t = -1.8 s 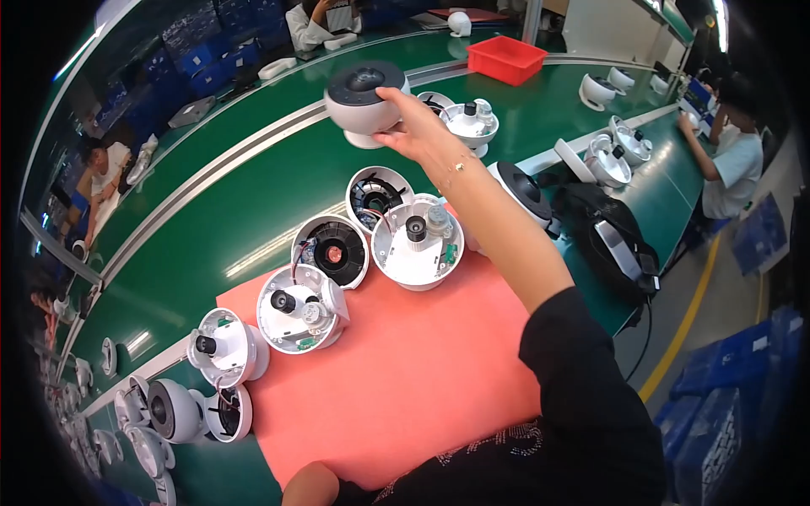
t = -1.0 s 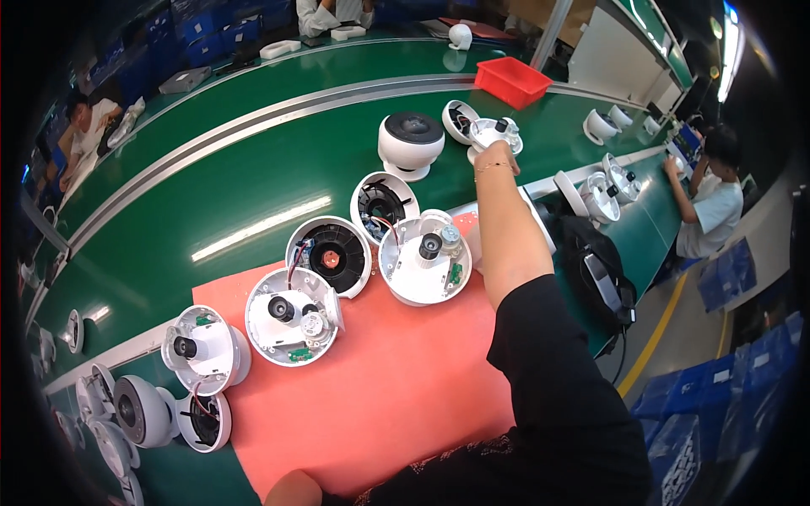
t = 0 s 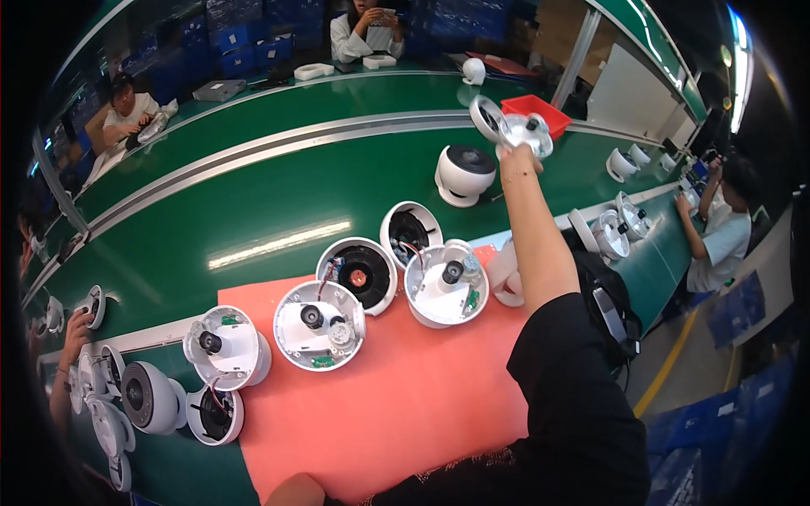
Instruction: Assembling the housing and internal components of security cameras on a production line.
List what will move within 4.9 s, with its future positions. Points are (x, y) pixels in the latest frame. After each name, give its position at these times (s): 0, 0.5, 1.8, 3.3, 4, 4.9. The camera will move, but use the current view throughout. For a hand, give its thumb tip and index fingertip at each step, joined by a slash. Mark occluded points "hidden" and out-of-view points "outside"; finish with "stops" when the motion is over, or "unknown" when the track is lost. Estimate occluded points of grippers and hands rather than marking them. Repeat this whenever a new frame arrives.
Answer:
white dome camera with wired black-faced cover: (523, 133) (436, 185) (420, 429) (412, 414) (423, 406) (368, 438)
right hand: (518, 141)/(531, 154) (490, 210)/(471, 192) (468, 492)/(440, 493) (436, 411)/(430, 363) (438, 353)/(421, 353) (390, 423)/(358, 279)

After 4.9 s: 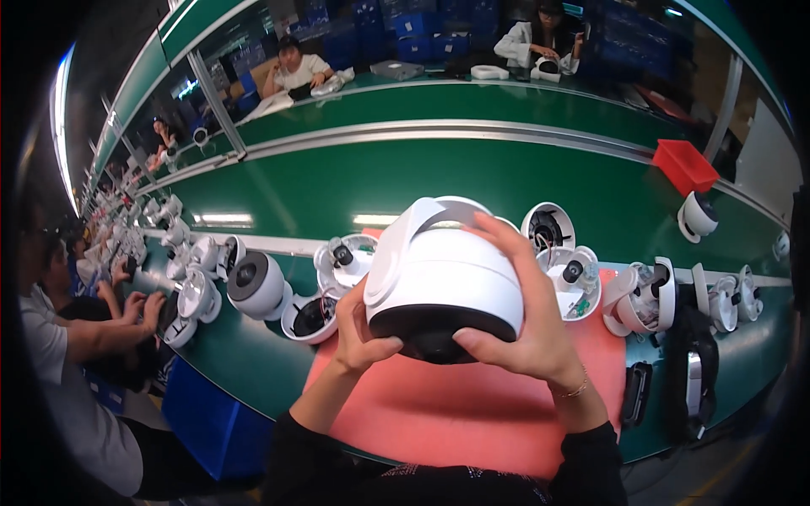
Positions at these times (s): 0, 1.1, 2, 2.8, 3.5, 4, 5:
white dome camera with wired black-faced cover: (443, 285) (493, 247) (450, 178) (491, 203) stops
white dome camera with wired black-faced cover: (442, 277) (442, 277) (442, 277) (442, 276) (416, 313) (369, 351) (450, 364)
left hand: (396, 343)/(394, 260) (439, 309)/(417, 238) (422, 166)/(432, 175) (431, 370)/(394, 316) (377, 328)/(369, 311) (327, 369)/(320, 346) (429, 400)/(411, 334)
right hand: (459, 343)/(482, 219) (490, 266)/(490, 203) (537, 238)/(553, 180) (488, 300)/(480, 278) (499, 331)/(476, 291) (492, 327)/(462, 314) (490, 465)/(463, 421)

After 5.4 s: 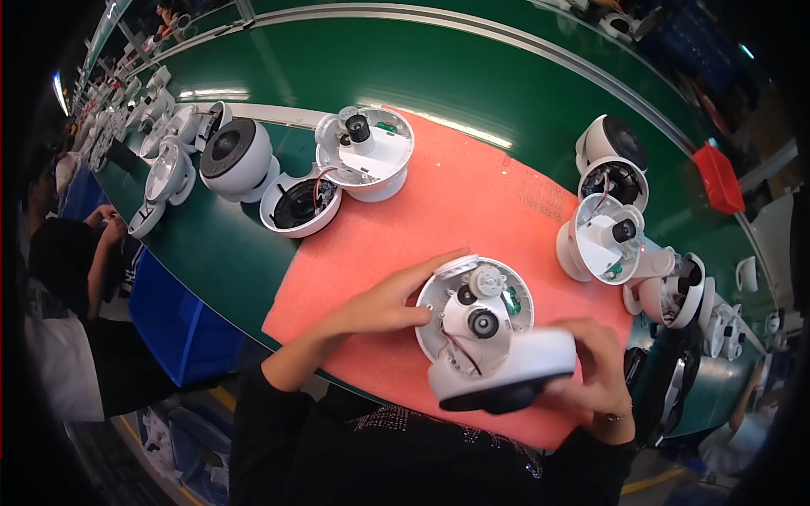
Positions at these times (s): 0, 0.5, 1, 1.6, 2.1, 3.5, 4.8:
white dome camera with wired black-faced cover: (481, 326) (490, 319) (501, 317) (485, 319) (486, 318) (478, 308) (474, 304)
left hand: (430, 317)/(463, 249) (428, 346)/(425, 316) (424, 353)/(439, 310) (425, 357)/(424, 319) (449, 339)/(433, 304) (451, 317)/(406, 305) (447, 308)/(400, 298)
right hand: (536, 387)/(539, 329) (529, 334)/(529, 293) (555, 318)/(551, 279) (526, 325)/(521, 288) (516, 322)/(520, 293) (518, 279)/(537, 297) (487, 331)/(481, 291)

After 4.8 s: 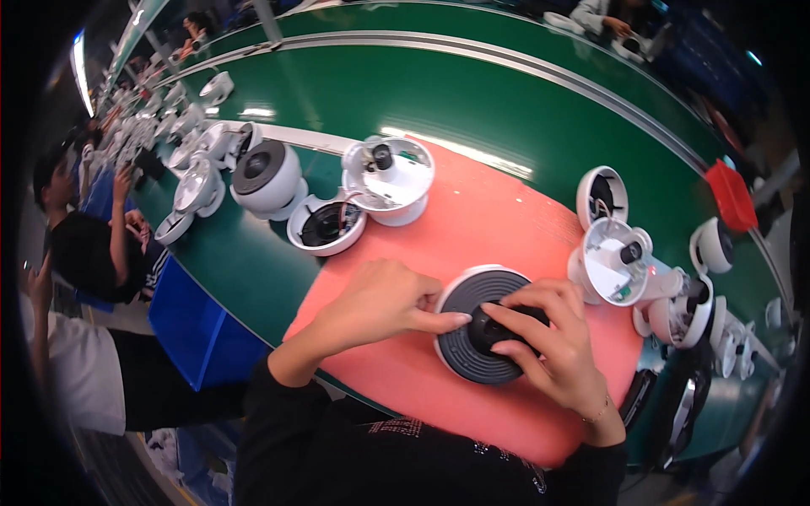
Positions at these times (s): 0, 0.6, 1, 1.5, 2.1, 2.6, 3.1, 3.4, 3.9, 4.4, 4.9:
white dome camera with wired black-faced cover: (489, 324) (491, 324) (487, 323) (508, 309) (525, 306) (525, 235) (534, 176) (551, 159) (560, 144) (579, 161) (599, 201)
left hand: (463, 327)/(420, 317) (461, 319)/(420, 307) (461, 319)/(415, 303) (471, 365)/(478, 253) (480, 362)/(501, 254) (464, 255)/(479, 193) (469, 197)/(479, 157) (481, 158)/(507, 143) (484, 135)/(513, 117) (549, 199)/(544, 149) (554, 263)/(532, 122)
right hand: (499, 349)/(495, 311) (503, 355)/(498, 304) (490, 359)/(493, 298) (508, 348)/(544, 265) (496, 364)/(562, 275) (566, 254)/(594, 171) (562, 231)/(595, 144) (536, 208)/(624, 153) (566, 209)/(609, 148) (612, 183)/(616, 154) (644, 216)/(644, 175)

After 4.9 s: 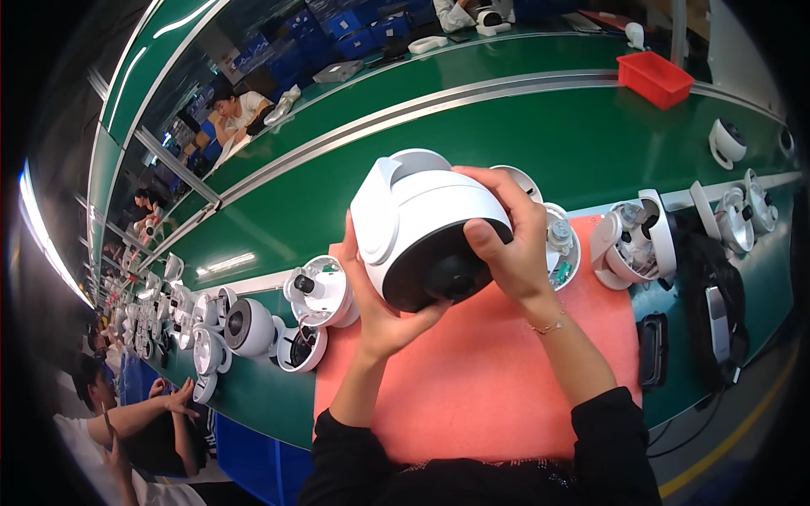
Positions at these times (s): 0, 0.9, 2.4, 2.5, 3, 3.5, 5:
white dome camera with wired black-faced cover: (430, 234) (416, 329) (460, 327) (448, 325) (393, 346) (421, 349) (408, 376)
left hand: (444, 299)/(349, 213) (396, 346)/(380, 317) (430, 367)/(424, 358) (432, 367)/(425, 359) (430, 358)/(431, 348) (418, 373)/(417, 364) (387, 407)/(391, 397)
right hand: (453, 227)/(465, 175) (425, 338)/(443, 284) (521, 310)/(513, 272) (497, 288)/(486, 246) (386, 444)/(384, 437) (474, 431)/(464, 425) (415, 397)/(398, 377)

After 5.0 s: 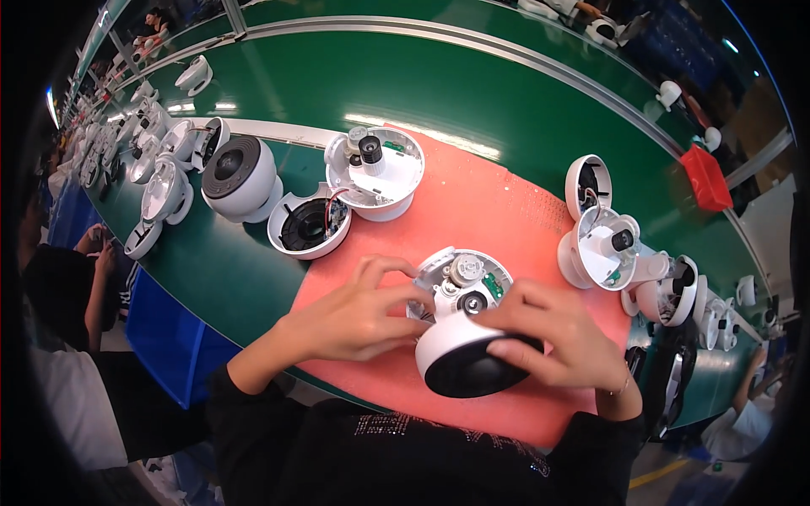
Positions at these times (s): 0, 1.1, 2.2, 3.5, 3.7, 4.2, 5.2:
white dome camera with wired black-faced cover: (471, 319) (459, 319) (460, 313) (457, 310) (459, 308) (460, 313) (458, 315)
left hand: (407, 343)/(422, 333) (433, 370)/(412, 338) (428, 331)/(393, 323) (425, 323)/(389, 319) (426, 321)/(391, 318) (426, 341)/(387, 330) (424, 327)/(392, 325)
right hand: (496, 350)/(480, 320) (465, 321)/(446, 298) (477, 282)/(483, 267) (473, 273)/(484, 264) (475, 271)/(482, 261) (473, 290)/(486, 273) (566, 234)/(589, 194)

